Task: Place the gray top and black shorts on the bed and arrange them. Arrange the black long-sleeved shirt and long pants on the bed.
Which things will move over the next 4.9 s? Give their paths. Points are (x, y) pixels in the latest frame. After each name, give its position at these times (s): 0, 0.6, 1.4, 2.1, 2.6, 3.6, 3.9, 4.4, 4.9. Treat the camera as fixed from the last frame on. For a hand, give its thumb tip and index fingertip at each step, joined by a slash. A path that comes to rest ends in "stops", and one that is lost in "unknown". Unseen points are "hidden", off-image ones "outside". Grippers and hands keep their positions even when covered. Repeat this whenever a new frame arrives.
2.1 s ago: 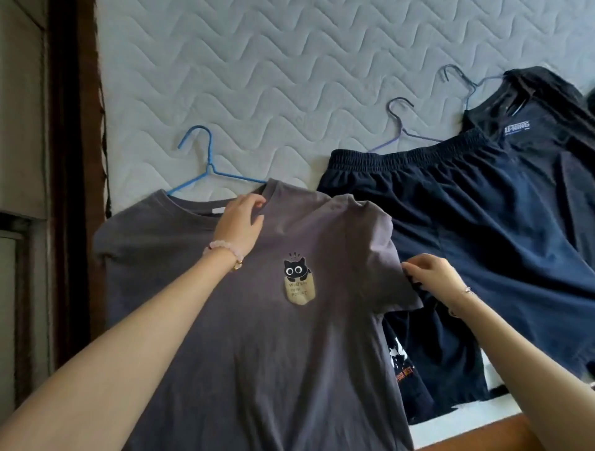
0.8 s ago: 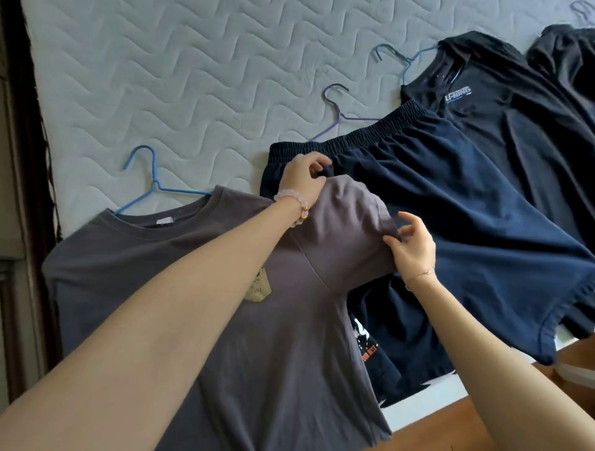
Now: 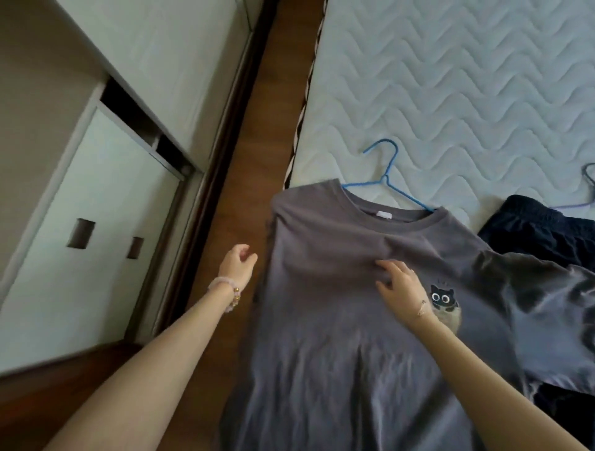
gray cat-print T-shirt on blue hanger: (377, 325) (372, 322) outside stops
left hand: (256, 253)/(249, 246) (255, 227)/(255, 231) (250, 331)/(247, 322) outside outside outside outside outside outside
right hand: (379, 286)/(378, 264) (387, 288)/(379, 265) (413, 359)/(410, 330) outside outside outside outside outside outside

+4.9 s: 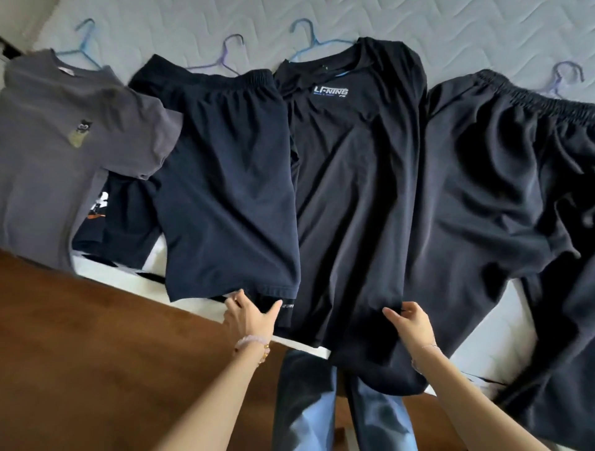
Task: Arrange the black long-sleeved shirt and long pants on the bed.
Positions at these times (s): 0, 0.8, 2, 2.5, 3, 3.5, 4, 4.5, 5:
black Li-Ning shirt on blue hanger: (353, 200) (376, 202) (331, 219) (337, 217) (340, 197) (347, 186) (362, 151) (357, 161) (357, 154)
left hand: (278, 302)/(240, 294) (328, 310)/(326, 315) (136, 319)/(137, 315) (237, 186)/(242, 176) (286, 84)/(279, 79) (299, 50)/(296, 56) outside (312, 28)/outside (279, 79)/(274, 82)
right hand: (382, 310)/(392, 310) (522, 286)/(510, 294) (444, 383)/(441, 391) (412, 226)/(420, 216) (412, 79)/(419, 64) (436, 49)/(437, 51) (480, 8)/(480, 3) (458, 37)/(469, 15) (432, 158)/(434, 160)

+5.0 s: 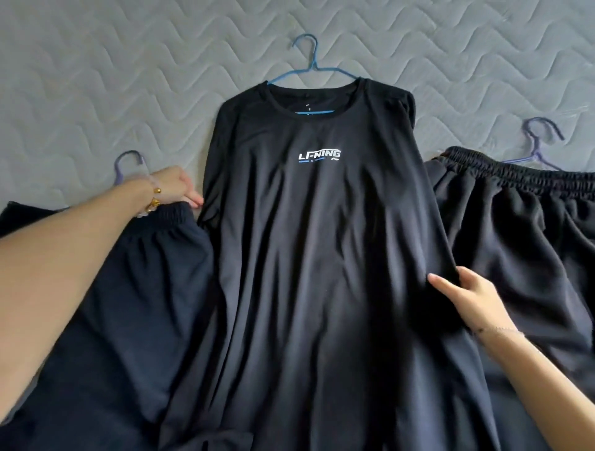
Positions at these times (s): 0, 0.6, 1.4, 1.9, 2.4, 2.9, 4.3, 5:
black Li-Ning shirt on blue hanger: (325, 274) (318, 271) (321, 278) (303, 301) (294, 338) (277, 330) stops
black long pants on purple hanger: (530, 279) (530, 279) (530, 279) (530, 279) (530, 279) (530, 279) (514, 319) (511, 322)
left hand: (198, 201)/(192, 209) (140, 138)/(127, 134) (274, 424)/(239, 417) outside outside outside outside outside
right hand: (427, 275)/(428, 274) (423, 285)/(428, 283) outside outside outside outside outside outside

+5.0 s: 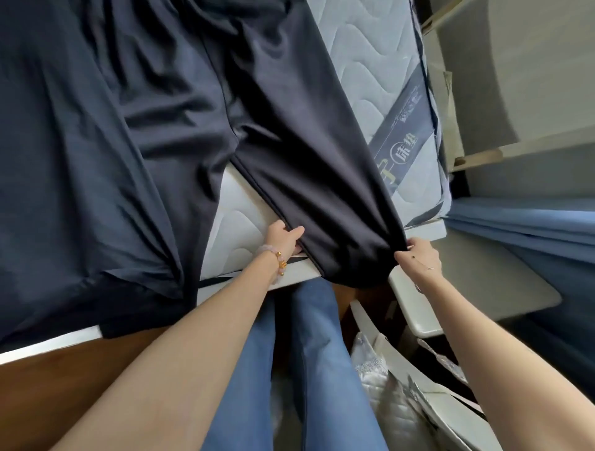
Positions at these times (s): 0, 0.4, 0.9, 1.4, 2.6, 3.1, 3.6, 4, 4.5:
black long pants on purple hanger: (237, 126) (241, 129) (240, 124) (240, 131) (251, 136) (237, 126) (251, 124) (250, 122) (213, 47)
left hand: (304, 231)/(299, 231) (292, 222)/(291, 224) (306, 265)/(302, 259) (202, 256)/(188, 241) (167, 226)/(170, 231) (87, 111)/(93, 108) (122, 150)/(110, 126) (130, 155)/(116, 131) (91, 119)/(88, 99)
right hand: (402, 258)/(397, 250) (437, 252)/(424, 247) (398, 235)/(404, 225) (353, 171)/(360, 171) (347, 113)/(347, 103) (260, 26)/(256, 28) outside outside outside

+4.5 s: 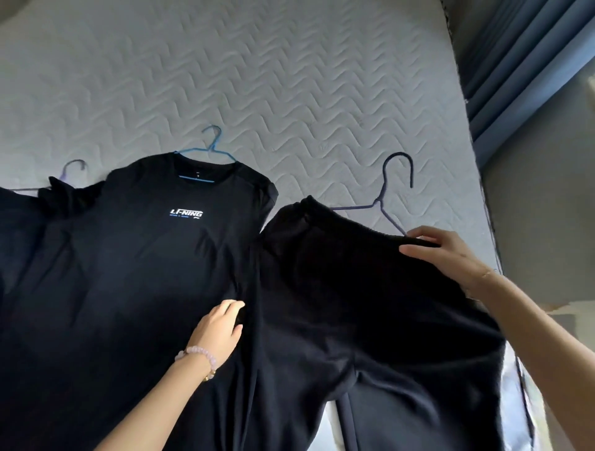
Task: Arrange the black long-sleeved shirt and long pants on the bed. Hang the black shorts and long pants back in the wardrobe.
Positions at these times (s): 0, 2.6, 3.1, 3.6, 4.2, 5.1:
navy-black shorts on purple hanger: (23, 246) (23, 246) (23, 246) (32, 225) (34, 227) outside
black long pants on purple hanger: (372, 344) hidden outside outside outside outside

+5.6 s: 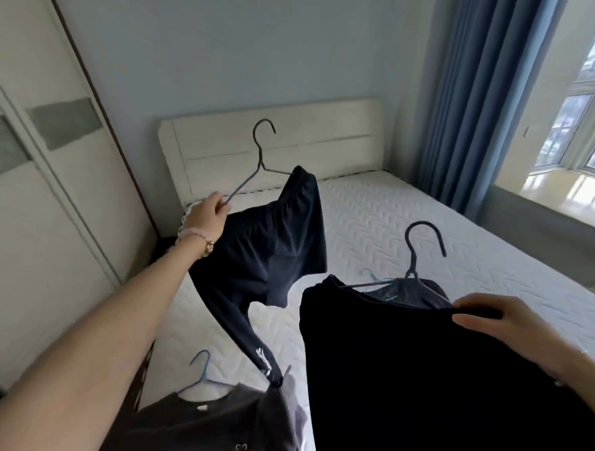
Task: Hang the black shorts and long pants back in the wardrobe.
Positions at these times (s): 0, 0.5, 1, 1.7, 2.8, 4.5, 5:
navy-black shorts on purple hanger: (260, 256) (194, 347) hidden hidden hidden hidden hidden
black long pants on purple hanger: (418, 391) (454, 438) outside hidden outside hidden hidden
left hand: (229, 203)/(223, 211) (89, 254)/(85, 274) unknown
right hand: (453, 324)/(449, 315) (448, 329)/(442, 322) outside unknown

